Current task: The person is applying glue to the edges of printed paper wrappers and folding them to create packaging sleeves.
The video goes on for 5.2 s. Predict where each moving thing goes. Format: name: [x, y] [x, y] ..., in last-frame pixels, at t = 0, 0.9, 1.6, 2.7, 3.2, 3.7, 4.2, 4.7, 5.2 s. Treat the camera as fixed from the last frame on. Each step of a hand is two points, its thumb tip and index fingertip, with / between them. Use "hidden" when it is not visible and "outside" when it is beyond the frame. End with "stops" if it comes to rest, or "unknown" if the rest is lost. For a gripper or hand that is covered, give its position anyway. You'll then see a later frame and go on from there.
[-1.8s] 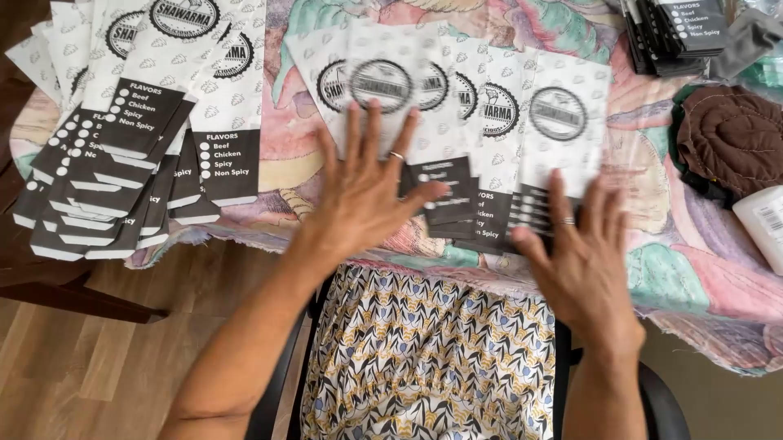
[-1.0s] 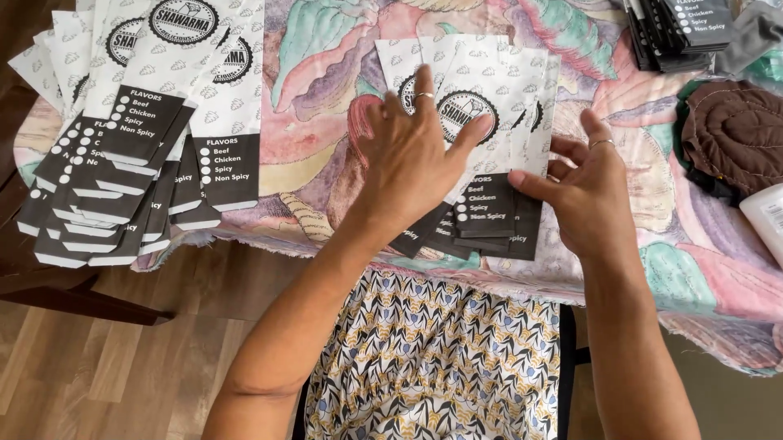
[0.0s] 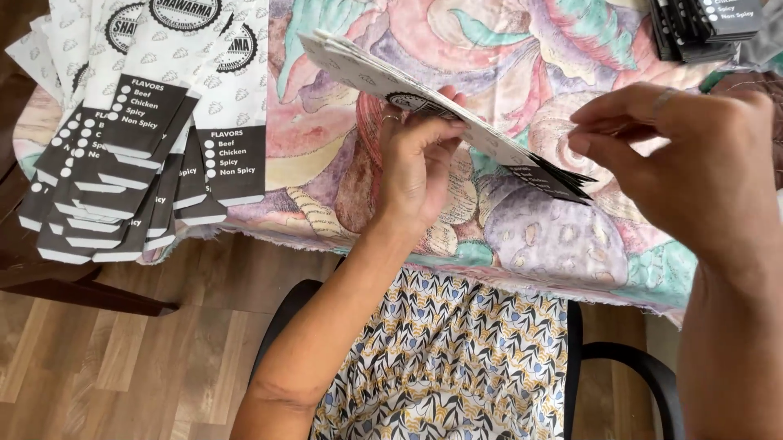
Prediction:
stack of shawarma paper sleeves: [447, 120] [511, 163] [518, 163] [522, 173] [513, 172] [511, 169] [514, 179] [510, 174] [511, 173]
left hand: [455, 128]/[432, 98] [444, 148]/[418, 73] [449, 149]/[428, 86] [446, 151]/[425, 90] [449, 153]/[433, 93] stops
right hand: [569, 137]/[582, 119] [594, 224]/[653, 160] [655, 214]/[671, 209] [625, 233]/[681, 196] [644, 223]/[686, 199] [623, 232]/[642, 211] [628, 257]/[656, 225] [645, 214]/[669, 203] [654, 196]/[672, 189]

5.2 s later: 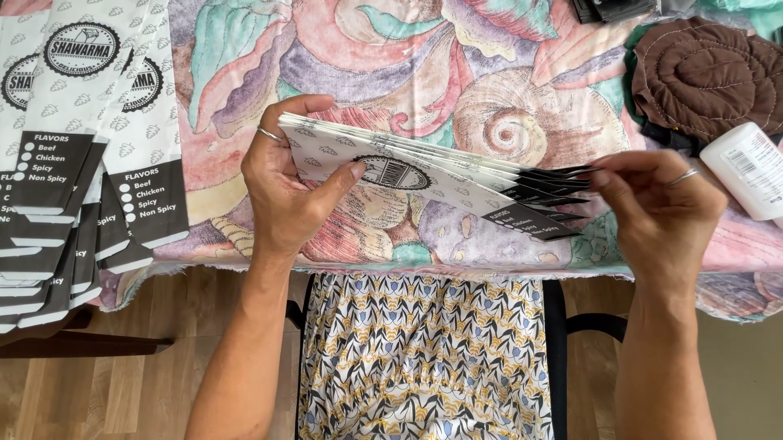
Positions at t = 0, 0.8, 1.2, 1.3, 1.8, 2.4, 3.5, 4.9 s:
stack of shawarma paper sleeves: [434, 172] [444, 190] [441, 190] [447, 199] [613, 412] [485, 369] [513, 308] hidden
left hand: [362, 166]/[329, 110] [370, 192]/[341, 112] [371, 180]/[341, 119] [373, 194]/[335, 124] outside [495, 338]/[459, 354] [506, 315]/[503, 292] [482, 146]/[418, 171]
right hand: [590, 171]/[606, 162] [543, 227]/[591, 149] [575, 224]/[586, 215] [592, 237]/[604, 224] [611, 415]/[615, 368] [540, 371]/[524, 305] [554, 309]/[567, 299] outside

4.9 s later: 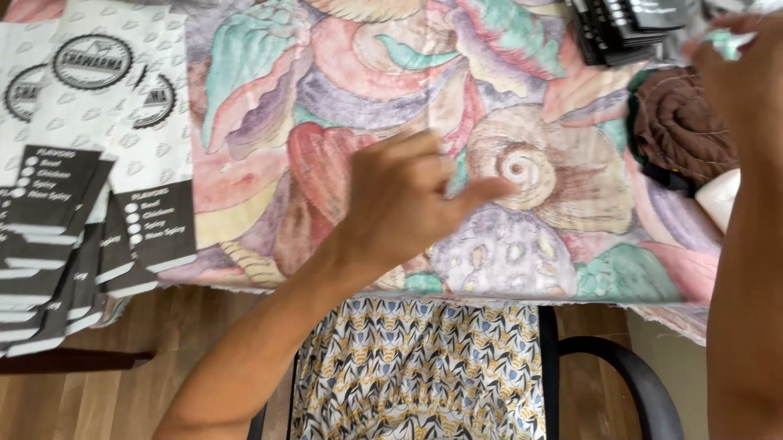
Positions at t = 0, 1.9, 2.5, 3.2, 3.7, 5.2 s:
black-and-white shawarma wrapper: hidden hidden [443, 116] [518, 157] [531, 188] [547, 181]
black-and-white shawarma wrapper: hidden [272, 152] [397, 140] [484, 166] [457, 163] [438, 165]
black-and-white shawarma wrapper: hidden [291, 227] [353, 196] [358, 196] [370, 205] [370, 205]
black-and-white shawarma wrapper: hidden [215, 177] [284, 183] [258, 178] stops
black-and-white shawarma wrapper: hidden [162, 177] [214, 195] stops
left hand: [502, 196]/[433, 211] [274, 199]/[234, 151] [393, 176]/[365, 129] [425, 207]/[407, 152] [467, 253]/[462, 190] [543, 289]/[540, 283]
right hand: [690, 37]/[713, 22] [517, 185]/[522, 159] [445, 293]/[439, 241] [497, 309]/[487, 254] [522, 320]/[524, 270] [565, 296]/[569, 296]

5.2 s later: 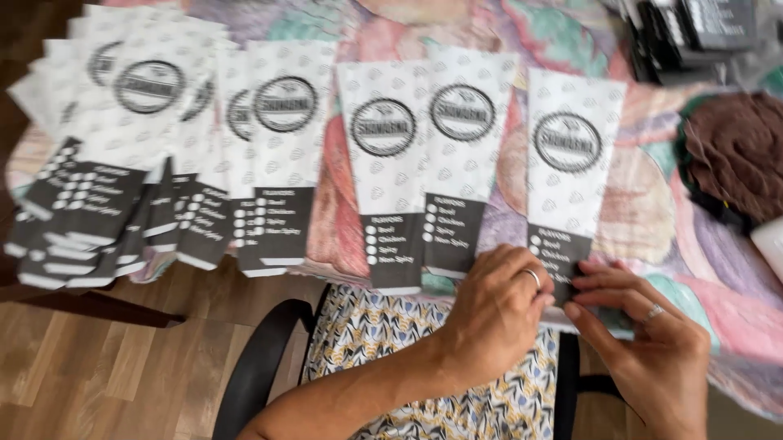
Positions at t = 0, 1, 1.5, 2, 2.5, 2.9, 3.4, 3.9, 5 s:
black-and-white shawarma wrapper: [564, 186] [569, 185] [654, 187] [662, 194] [671, 201] [645, 212] [648, 196] stops
black-and-white shawarma wrapper: [458, 161] [458, 161] [463, 159] [535, 182] [534, 185] [554, 197] [577, 193] [570, 196] [573, 187]
black-and-white shawarma wrapper: [388, 175] [388, 175] [388, 175] [388, 175] [433, 194] [448, 187] stops
left hand: [550, 298]/[547, 291] [529, 302]/[545, 289] [485, 270]/[493, 224] [544, 276]/[555, 238] [520, 274]/[532, 231] [549, 298]/[561, 253] [567, 326]/[569, 282] [549, 318]/[557, 304] [546, 292]/[571, 264]
right hand: [570, 306]/[574, 306] [571, 294]/[571, 276] [652, 288]/[649, 261] unknown

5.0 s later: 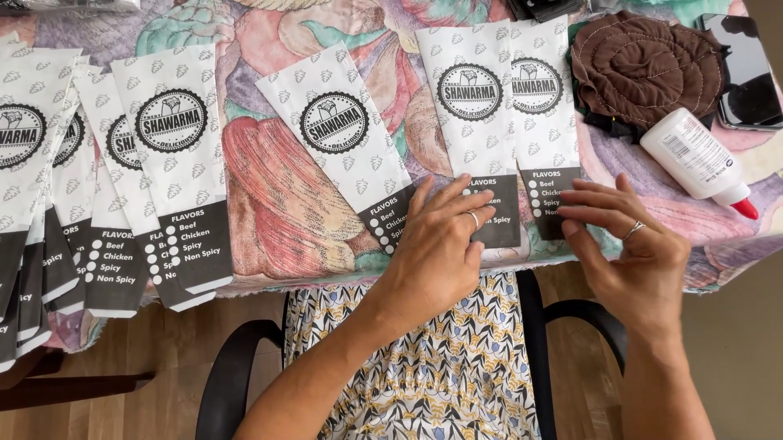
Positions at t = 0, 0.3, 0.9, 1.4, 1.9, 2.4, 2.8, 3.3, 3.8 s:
black-and-white shawarma wrapper: [355, 163] [355, 163] [355, 162] [371, 152] [426, 134] [420, 135] [422, 139] [414, 144] [405, 147]
black-and-white shawarma wrapper: [182, 169] [182, 169] [182, 169] [182, 169] [182, 169] [182, 169] [182, 169] [182, 169] [241, 150]
black-and-white shawarma wrapper: [137, 189] [137, 189] [137, 189] [137, 189] [137, 189] [137, 189] [137, 189] [137, 189] [171, 177]
left hand: [476, 244]/[492, 211] [494, 240]/[507, 212] [413, 235]/[400, 199] [445, 242]/[399, 190] [461, 231]/[448, 172] [440, 268]/[439, 244] [445, 252]/[437, 251] [423, 244]/[442, 233] [270, 195]/[230, 151]
right hand: [567, 221]/[563, 216] [560, 238]/[561, 220] [510, 245]/[507, 229] [502, 249]/[498, 229] [501, 244]/[497, 222] [455, 268]/[456, 245] [460, 251]/[465, 251] [467, 246]/[461, 242] [464, 247]/[456, 241]

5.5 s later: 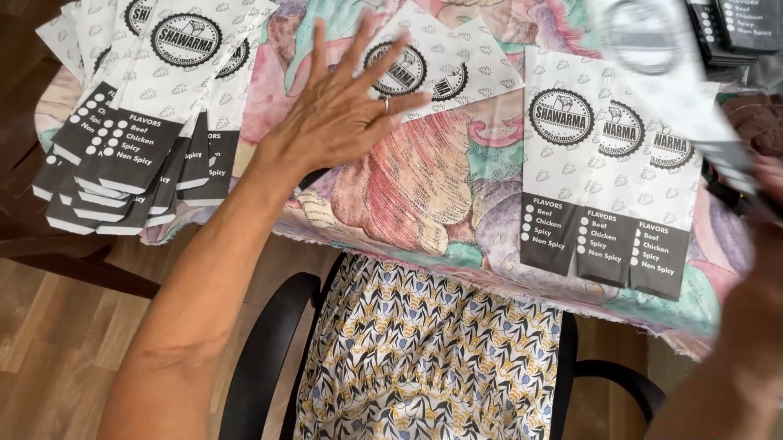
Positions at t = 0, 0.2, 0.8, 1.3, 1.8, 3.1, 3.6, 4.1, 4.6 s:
black-and-white shawarma wrapper: [673, 79] [542, 120] [504, 142] [521, 150] [508, 146] stops
black-and-white shawarma wrapper: [361, 104] [353, 114] [300, 119] [300, 119] [300, 119] [290, 117] [457, 123] [459, 124] [449, 128]
black-and-white shawarma wrapper: [422, 98] [334, 87] stops
left hand: [404, 117]/[431, 85] [396, 120]/[417, 89] [485, 251]/[489, 238] [486, 270]/[489, 253] [491, 247]/[486, 243] [370, 194]/[357, 139] [465, 236]/[499, 168] [432, 249]/[436, 221] [432, 241]/[434, 230]
right hand: [760, 208]/[752, 170] [568, 202]/[560, 190] [538, 258]/[535, 249] [510, 273]/[509, 260] [509, 251]/[512, 252] [514, 252]/[497, 237] [515, 255]/[500, 239] [466, 256]/[465, 232] [448, 245]/[451, 235]

